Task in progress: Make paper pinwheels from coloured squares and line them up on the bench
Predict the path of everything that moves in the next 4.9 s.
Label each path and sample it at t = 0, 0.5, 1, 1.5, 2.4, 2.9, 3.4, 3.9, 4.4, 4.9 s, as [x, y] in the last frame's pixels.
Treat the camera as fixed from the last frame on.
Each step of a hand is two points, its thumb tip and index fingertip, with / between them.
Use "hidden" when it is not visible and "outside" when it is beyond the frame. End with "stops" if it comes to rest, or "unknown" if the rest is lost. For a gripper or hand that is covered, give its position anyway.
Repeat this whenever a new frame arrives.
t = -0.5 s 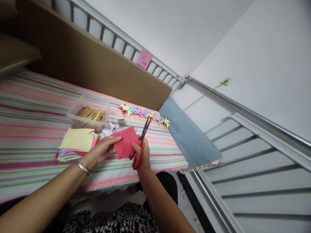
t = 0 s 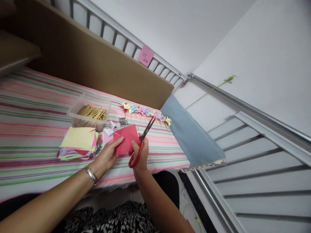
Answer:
red paper square: [126, 140] [111, 131] [115, 135] [115, 136] [115, 137] [115, 138] [115, 143] [125, 147] [119, 138] [115, 138]
red-handled scissors: [141, 141] [139, 164] [135, 165] [135, 166] [134, 168] [135, 170] [153, 166] [141, 141] [141, 145] [138, 170]
left hand: [125, 138]/[126, 136] [113, 131]/[112, 128] [116, 135]/[116, 132] [117, 136]/[116, 133] [117, 137]/[116, 133] [117, 138]/[116, 135] [115, 145]/[114, 142] [125, 146]/[126, 146] [123, 139]/[122, 135] [117, 138]/[117, 134]
right hand: [133, 141]/[138, 135] [131, 165]/[129, 158] [129, 167]/[127, 168] unknown

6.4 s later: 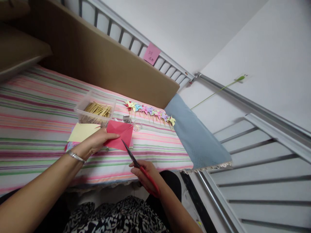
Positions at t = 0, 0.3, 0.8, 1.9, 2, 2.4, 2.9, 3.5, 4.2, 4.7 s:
red paper square: [120, 135] [119, 136] [117, 154] [154, 167] [150, 169] [149, 170] [159, 171] [150, 174] stops
red-handled scissors: [139, 168] [138, 169] [160, 168] [173, 164] [177, 176] [180, 208] [191, 216] [181, 214] [184, 218] [183, 216]
left hand: [122, 136]/[122, 132] [121, 136]/[122, 133] [121, 153]/[119, 150] [164, 175]/[154, 163] [159, 173]/[148, 162] [156, 176]/[149, 167] [165, 177]/[158, 167] [157, 182]/[149, 171] [158, 183]/[150, 171] [158, 181]/[152, 169]
right hand: [131, 169]/[129, 168] [134, 174]/[130, 167] [154, 173]/[151, 164] [167, 172]/[164, 157] [169, 184]/[165, 165] [175, 220]/[162, 201] [186, 227]/[173, 212] [175, 227]/[163, 212] [178, 232]/[168, 219] [177, 231]/[167, 218]

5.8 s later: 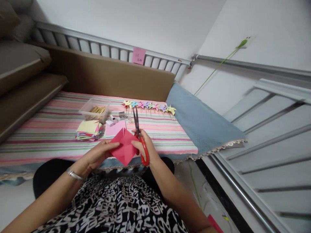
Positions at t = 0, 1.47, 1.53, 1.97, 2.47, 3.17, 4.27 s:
red paper square: [124, 146] [114, 140] [114, 140] [112, 139] [102, 136] [110, 134] [108, 148]
red-handled scissors: [140, 137] [140, 165] [140, 165] [138, 164] [148, 155] [148, 133] [148, 133]
left hand: [121, 145]/[124, 144] [116, 141]/[117, 136] [116, 141]/[117, 136] [115, 140]/[115, 136] [104, 137]/[103, 134] [111, 135]/[113, 132] [103, 142]/[109, 142]
right hand: [132, 142]/[132, 132] [132, 170]/[131, 168] [131, 170]/[130, 168] [130, 169]/[129, 168] [148, 159]/[142, 153] [135, 130]/[133, 130] [115, 157]/[110, 160]

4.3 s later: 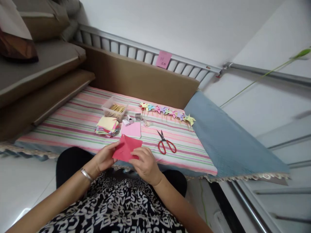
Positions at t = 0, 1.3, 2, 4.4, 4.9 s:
red paper square: [126, 149] [132, 145] stops
left hand: [122, 142]/[127, 143] [135, 149]/[134, 147] [133, 151]/[132, 147] [134, 144]/[133, 143] [135, 147]/[133, 147]
right hand: [132, 161]/[127, 162] [134, 150]/[134, 151] [136, 148]/[136, 141] unknown

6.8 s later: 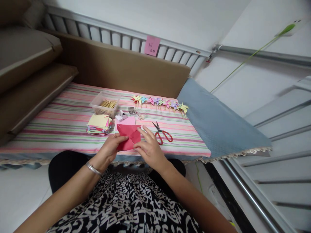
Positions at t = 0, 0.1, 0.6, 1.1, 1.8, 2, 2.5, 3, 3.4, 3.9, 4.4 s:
red paper square: [129, 137] [130, 138] [131, 139] [130, 140] [135, 144] [136, 146] [137, 141] [132, 139] [127, 138] [130, 140] [131, 142]
left hand: [131, 138]/[130, 136] [133, 138]/[131, 138] [135, 143]/[135, 142] [134, 141]/[133, 142] [136, 146]/[135, 146] [137, 148]/[134, 149] [130, 137]/[132, 135] [133, 139]/[131, 140] [128, 136]/[126, 136] [133, 139]/[131, 138] [134, 143]/[134, 142]
right hand: [137, 147]/[134, 147] [135, 145]/[134, 146] [135, 141]/[134, 143] [135, 142]/[134, 143] [135, 144]/[132, 127] [134, 146]/[128, 131] [136, 138]/[135, 126] [131, 136]/[134, 126] [142, 145]/[138, 135] [136, 147]/[134, 147] [135, 145]/[134, 145]

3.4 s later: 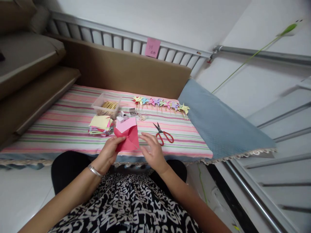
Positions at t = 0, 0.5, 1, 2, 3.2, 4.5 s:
red paper square: [128, 138] [130, 141] [131, 143] [131, 143] [135, 138] [119, 118]
left hand: [128, 137]/[127, 136] [133, 140]/[132, 139] [135, 143]/[135, 142] [134, 144]/[133, 143] [136, 138]/[137, 134] [120, 117]/[118, 118]
right hand: [143, 145]/[138, 136] [137, 147]/[135, 147] [135, 145]/[135, 146] [136, 144]/[135, 144] [137, 135]/[140, 122] [126, 124]/[122, 121]

